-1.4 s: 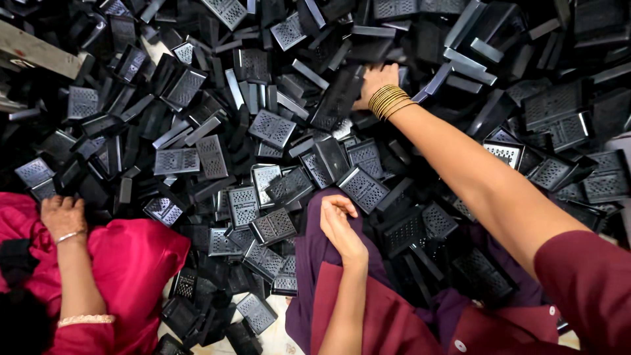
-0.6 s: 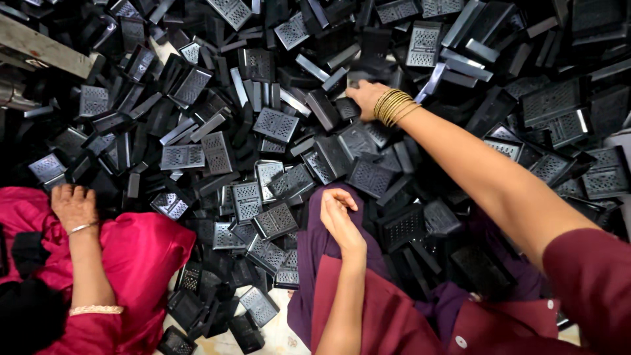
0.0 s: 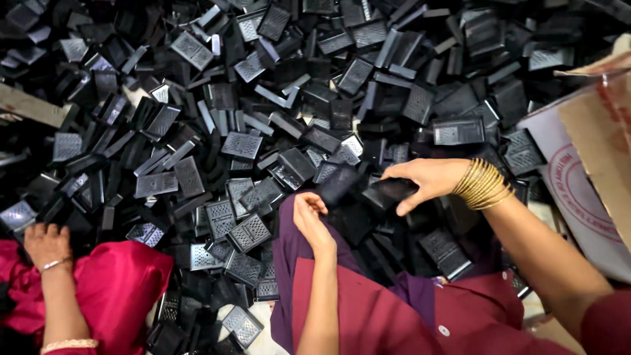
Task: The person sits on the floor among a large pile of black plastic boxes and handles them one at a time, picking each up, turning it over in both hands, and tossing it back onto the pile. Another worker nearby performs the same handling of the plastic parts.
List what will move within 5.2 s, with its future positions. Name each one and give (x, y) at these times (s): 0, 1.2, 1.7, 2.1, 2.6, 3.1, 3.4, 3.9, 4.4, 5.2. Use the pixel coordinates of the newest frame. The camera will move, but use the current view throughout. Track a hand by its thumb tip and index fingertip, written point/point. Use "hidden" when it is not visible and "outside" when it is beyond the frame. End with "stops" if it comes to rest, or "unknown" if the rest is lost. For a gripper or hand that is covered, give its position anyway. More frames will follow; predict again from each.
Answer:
black perforated plastic case half: hidden (325, 158) (362, 195) (344, 198) (349, 209) (354, 206) (354, 209) (358, 214) stops
black perforated plastic case lid: hidden (393, 214) (385, 200) (373, 226) (381, 215) (361, 204) (361, 207) (367, 210) stops
left hand: (298, 197)/(316, 198) (335, 163)/(330, 157) (347, 201)/(347, 188) (341, 200)/(343, 181) (331, 200)/(348, 178) (331, 206)/(338, 180) (331, 207)/(338, 180) (340, 207)/(350, 179) stops
right hand: (401, 207)/(384, 182) (410, 234)/(410, 208) (387, 227)/(381, 187) (383, 253)/(370, 212) (396, 237)/(386, 197) (365, 238)/(368, 188) (366, 242)/(367, 190) (368, 235)/(367, 181) (372, 231)/(372, 178) (367, 237)/(364, 186)

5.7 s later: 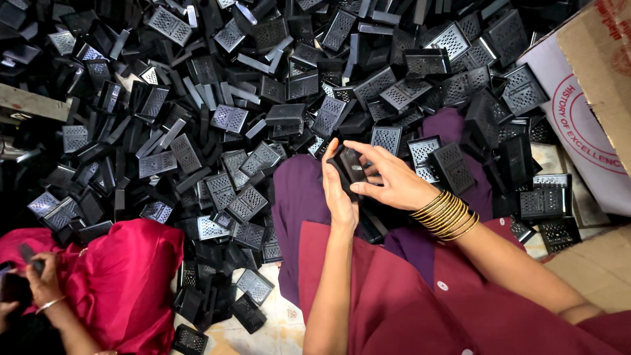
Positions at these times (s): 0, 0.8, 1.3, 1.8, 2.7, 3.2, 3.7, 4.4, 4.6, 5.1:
black perforated plastic case half: (345, 172) (346, 169) (346, 170) (346, 172) (347, 168) (333, 192) (513, 91) hidden hidden hidden
black perforated plastic case lid: (352, 167) (353, 163) (352, 165) (350, 169) (349, 166) (335, 191) (513, 91) hidden hidden hidden
left hand: (324, 165)/(335, 141) (326, 163)/(337, 140) (326, 163)/(338, 141) (325, 164)/(336, 142) (307, 168)/(318, 152) (287, 187)/(313, 194) (277, 189)/(301, 166) (298, 163)/(310, 163) (294, 165)/(308, 165) (287, 167)/(302, 168)
right hand: (354, 190)/(348, 143) (351, 186)/(348, 135) (351, 187)/(346, 139) (351, 191)/(343, 146) (354, 190)/(352, 147) (348, 204)/(348, 191) (499, 125)/(483, 94) (398, 99)/(391, 82) (340, 116)/(331, 95) (356, 97)/(358, 82)

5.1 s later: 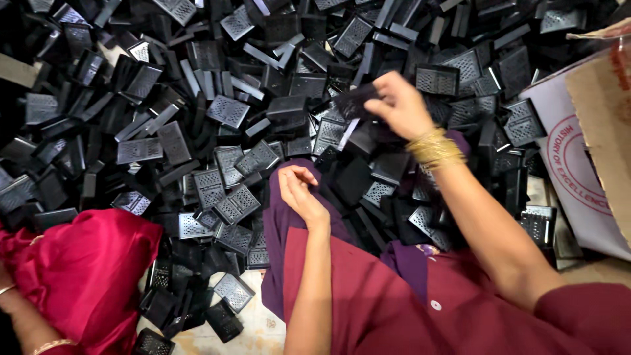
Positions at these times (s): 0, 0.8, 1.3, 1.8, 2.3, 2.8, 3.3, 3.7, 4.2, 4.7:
black perforated plastic case half: (357, 102) (301, 181) (301, 179) (301, 181) (302, 181) (302, 177) (315, 168) (328, 160) (330, 174) (330, 183)
left hand: (288, 171)/(303, 173) (272, 172)/(289, 156) (274, 169)/(290, 152) (271, 169)/(292, 150) (273, 168)/(295, 151) (272, 167)/(293, 146) (319, 163)/(310, 145) (306, 169)/(305, 142) (305, 172)/(312, 141) (307, 171)/(316, 143)
right hand: (367, 108)/(371, 93) (330, 117)/(332, 103) (336, 71)/(332, 52) (309, 79)/(298, 75) (328, 88)/(317, 77) (334, 106)/(328, 95) (340, 191)/(345, 165) (338, 193)/(347, 165) (339, 196)/(343, 142) (336, 204)/(329, 155)

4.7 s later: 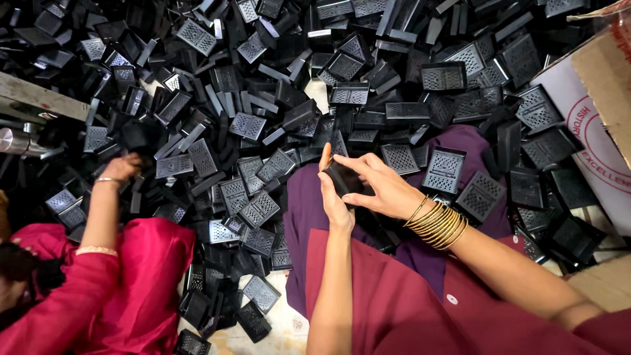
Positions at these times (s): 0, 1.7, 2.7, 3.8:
black perforated plastic case half: (339, 182) (544, 62) hidden hidden
black perforated plastic case lid: (347, 179) (544, 62) hidden hidden
black perforated plastic case half: hidden hidden (346, 176) (328, 177)
left hand: (317, 173)/(326, 147) (285, 192)/(308, 171) (302, 164)/(317, 146) (301, 168)/(315, 146)
right hand: (345, 201)/(336, 156) (551, 96)/(512, 83) (364, 123)/(363, 102) (342, 58)/(329, 37)

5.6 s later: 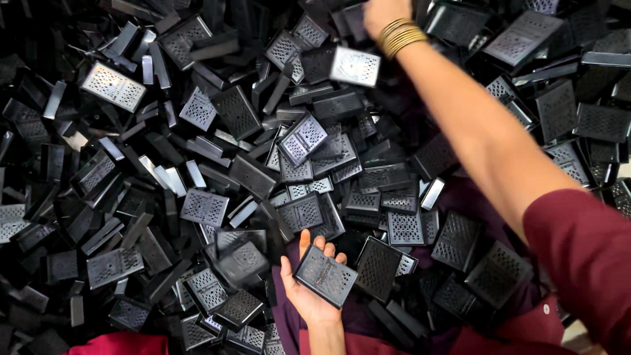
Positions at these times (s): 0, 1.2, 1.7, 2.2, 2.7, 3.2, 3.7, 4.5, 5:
black perforated plastic case half: (325, 276) (334, 264) (338, 270) (336, 270) (333, 269) (335, 286) (332, 332) (323, 304) (304, 305)
left hand: (283, 259)/(306, 234) (293, 244)/(317, 224) (294, 248)/(319, 221) (296, 246)/(319, 219) (292, 246)/(318, 226) (291, 270)/(319, 248) (291, 321)/(323, 299) (278, 310)/(301, 276) (265, 324)/(281, 284)

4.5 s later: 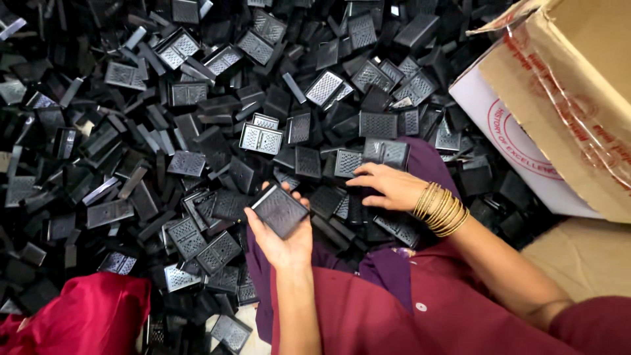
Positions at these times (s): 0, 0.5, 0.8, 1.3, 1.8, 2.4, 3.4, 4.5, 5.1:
black perforated plastic case half: (280, 211) (268, 225) (264, 224) (274, 216) (298, 206) (311, 202) (313, 209) (312, 206) (301, 230)
black perforated plastic case lid: hidden hidden hidden (308, 160) (315, 201) (318, 200) (319, 205) (317, 203) (303, 230)
left hand: (243, 212)/(262, 187) (235, 238)/(249, 208) (232, 236)/(244, 207) (245, 218)/(252, 194) (301, 198)/(291, 184) (285, 200)/(292, 177) (291, 200)/(294, 178) (291, 203)/(295, 178) (251, 220)/(281, 229)
right hand: (365, 199)/(352, 181) (335, 211)/(325, 199) (337, 183)/(335, 177) (317, 180)/(321, 176) (315, 211)/(312, 186) (321, 223)/(307, 180) (322, 226)/(308, 183) (323, 228)/(308, 186) (319, 241)/(310, 224)

